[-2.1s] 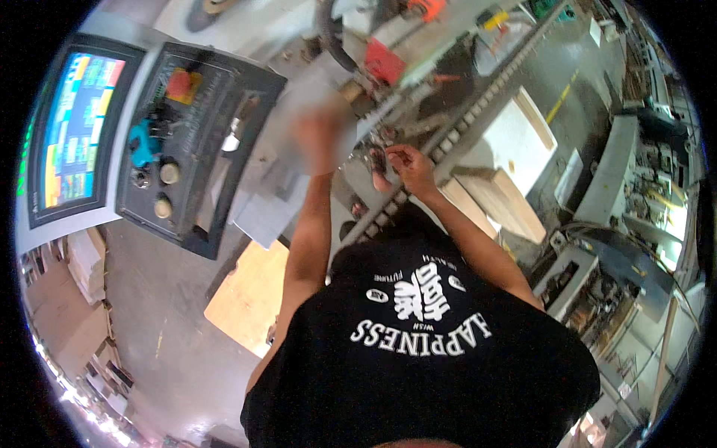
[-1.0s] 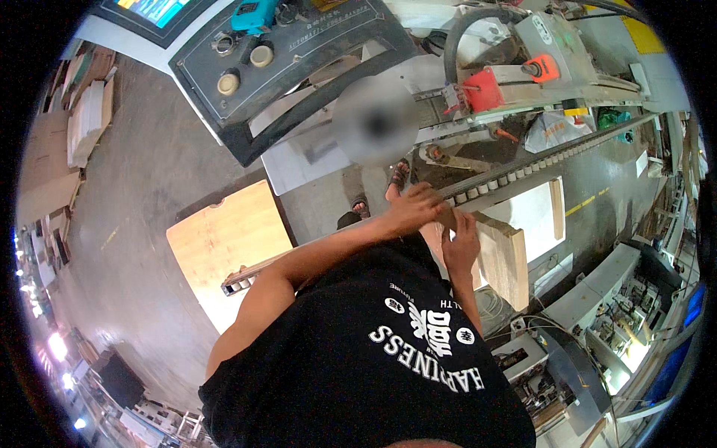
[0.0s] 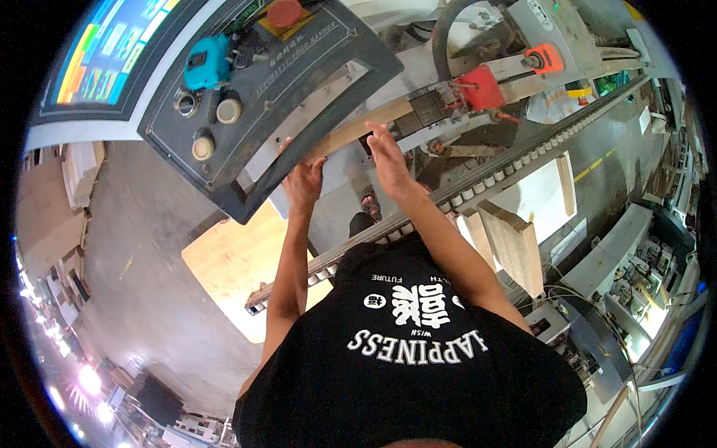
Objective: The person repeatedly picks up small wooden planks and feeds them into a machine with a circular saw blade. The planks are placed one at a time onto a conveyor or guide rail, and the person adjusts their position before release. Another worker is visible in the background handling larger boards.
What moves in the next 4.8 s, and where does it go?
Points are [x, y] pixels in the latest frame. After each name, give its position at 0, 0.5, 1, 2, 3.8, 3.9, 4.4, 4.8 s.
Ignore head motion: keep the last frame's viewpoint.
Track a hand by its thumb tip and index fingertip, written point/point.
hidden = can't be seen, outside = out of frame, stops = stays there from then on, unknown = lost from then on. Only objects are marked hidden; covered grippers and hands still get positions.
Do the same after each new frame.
small wooden plank: [358, 128] [398, 107] [431, 102] hidden hidden hidden hidden hidden
left hand: [325, 161]/[302, 140] [364, 138]/[360, 117] [407, 104]/[396, 84] [412, 208]/[397, 186] [386, 185]/[353, 163] [393, 192]/[364, 163] [457, 248]/[478, 229] [464, 232]/[478, 219]
right hand: [371, 140]/[366, 122] [423, 114]/[410, 107] [413, 199]/[414, 179] [450, 259]/[450, 258] [452, 234]/[456, 228] [443, 259]/[448, 255] [422, 305]/[422, 303] [424, 293]/[424, 291]

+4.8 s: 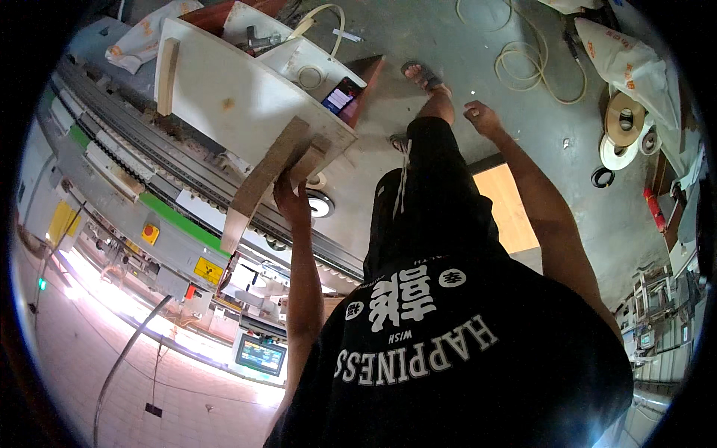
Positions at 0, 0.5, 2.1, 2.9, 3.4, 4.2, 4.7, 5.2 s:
small wooden plank: [307, 162] [311, 236] [262, 253] [246, 245] hidden hidden hidden hidden
small wooden plank: hidden [297, 171] [297, 171] [297, 171] [301, 159] [271, 261] [269, 272] [261, 267]
left hand: [303, 180]/[284, 168] [316, 242]/[296, 239] [288, 261]/[279, 260] [250, 246]/[242, 250] [283, 255]/[273, 259] [296, 256]/[287, 262] [301, 263]/[295, 268] [297, 265]/[286, 263]
right hand: [464, 113]/[467, 106] [472, 100]/[475, 97] [258, 261]/[259, 255] [286, 240]/[283, 233] [318, 153]/[301, 139] [281, 256]/[269, 249] [270, 273]/[267, 264] [262, 264]/[259, 255]

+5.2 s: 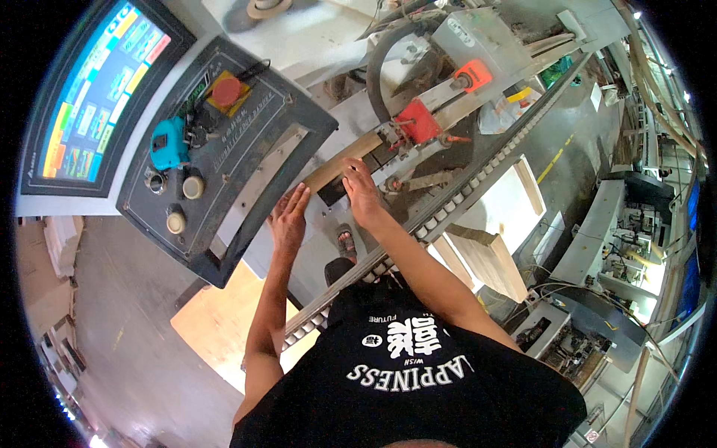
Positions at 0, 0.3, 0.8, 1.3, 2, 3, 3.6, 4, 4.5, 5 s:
small wooden plank: [339, 162] [350, 154] [371, 144] hidden hidden hidden hidden hidden hidden hidden
small wooden plank: [454, 262] [454, 262] [454, 262] [446, 261] [434, 258] [329, 170] [352, 154] [367, 143] hidden hidden
small wooden plank: hidden hidden hidden hidden hidden [456, 263] [456, 263] [456, 263] [441, 256] [433, 243]
left hand: [298, 208]/[307, 191] [311, 196]/[321, 178] [351, 158]/[352, 144] [338, 187]/[338, 183] [423, 259]/[436, 237] [293, 213]/[298, 198] [322, 190]/[332, 172] [355, 162]/[362, 147] [345, 188]/[349, 180] [406, 239]/[408, 234]
right hand: [349, 170]/[348, 158] [361, 157]/[358, 148] [376, 223]/[377, 217] [435, 270]/[447, 258] [438, 267]/[442, 254] [328, 189]/[327, 172] [368, 159]/[362, 149] [388, 218]/[388, 212] [437, 269]/[448, 254] [446, 266]/[457, 254]

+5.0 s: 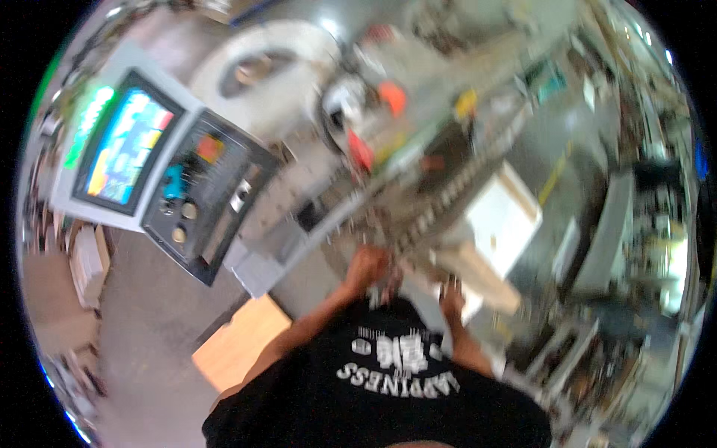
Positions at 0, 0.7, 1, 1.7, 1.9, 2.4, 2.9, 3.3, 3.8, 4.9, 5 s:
small wooden plank: [428, 269] [423, 290] [382, 249] [301, 213] [307, 206] [325, 190] [332, 180] hidden hidden hidden hidden
small wooden plank: [490, 277] [490, 277] [490, 277] [490, 277] [490, 277] [490, 277] [490, 277] [490, 277] [493, 279] [356, 232] [327, 226]
left hand: [383, 261]/[385, 257] [405, 296]/[417, 279] [368, 260]/[369, 246] [283, 250]/[281, 239] [285, 244]/[287, 231] [302, 227]/[307, 208] [330, 188]/[320, 182] [410, 238]/[409, 230] [434, 227]/[425, 221] [331, 256]/[319, 243] [311, 251]/[297, 238]
right hand: [444, 290]/[454, 277] [433, 305]/[438, 290] [397, 261]/[404, 240] [307, 221]/[305, 213] [311, 215]/[309, 207] [334, 191]/[333, 184] [367, 261]/[364, 256] [476, 322]/[470, 315] [509, 302]/[490, 296] [527, 292]/[523, 280] [486, 279]/[484, 266]

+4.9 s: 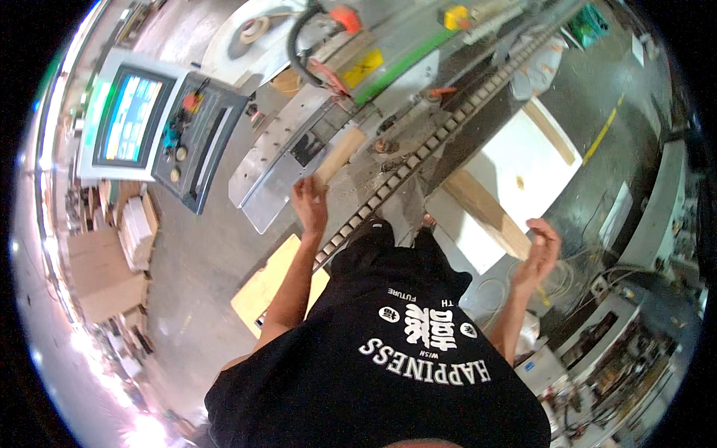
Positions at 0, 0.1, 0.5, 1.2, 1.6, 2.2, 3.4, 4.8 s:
small wooden plank: [337, 157] [312, 155] [290, 138] [286, 126] [307, 109] hidden hidden hidden
small wooden plank: [496, 215] [496, 215] [496, 215] [496, 215] [499, 216] [502, 217] [303, 141] hidden
left hand: [327, 187]/[313, 174] [310, 183]/[295, 172] [299, 157]/[288, 149] [295, 170]/[297, 158] [314, 143]/[318, 128] [343, 159]/[341, 155] [292, 175]/[284, 166] [327, 134]/[324, 128]
right hand: [537, 236]/[535, 220] [483, 212]/[484, 196] [324, 156]/[324, 151] [320, 129]/[317, 128] [322, 131]/[324, 133] [499, 234]/[512, 210] [300, 149]/[303, 147] [467, 203]/[493, 161]

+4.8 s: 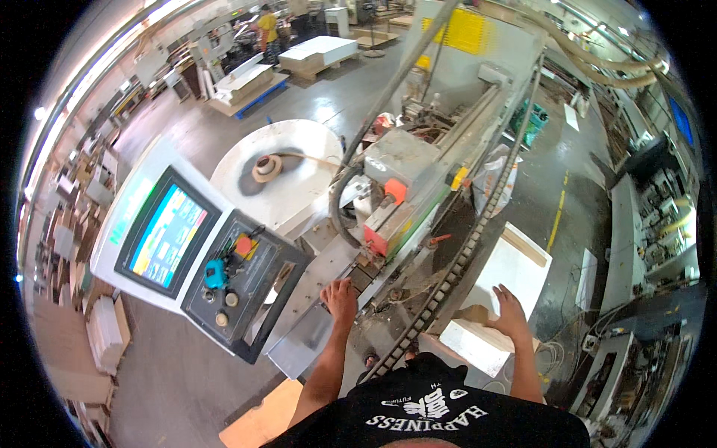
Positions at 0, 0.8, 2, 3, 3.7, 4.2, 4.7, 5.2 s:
small wooden plank: [502, 326] [429, 310] [334, 287] [356, 266] hidden hidden hidden hidden
small wooden plank: hidden hidden [501, 327] [501, 327] [443, 313] [342, 296] [333, 294] [354, 270]
left hand: [352, 286]/[349, 281] [418, 325]/[413, 303] [320, 326]/[323, 310] [352, 277]/[351, 271] [418, 329]/[418, 311] [331, 319]/[322, 309] [314, 328]/[315, 316] [336, 304]/[339, 290]
right hand: [481, 326]/[495, 290] [436, 317]/[426, 298] [342, 297]/[340, 286] [435, 325]/[440, 299] [447, 321]/[442, 302] [349, 316]/[353, 299] [329, 308]/[328, 295] [348, 295]/[345, 282]

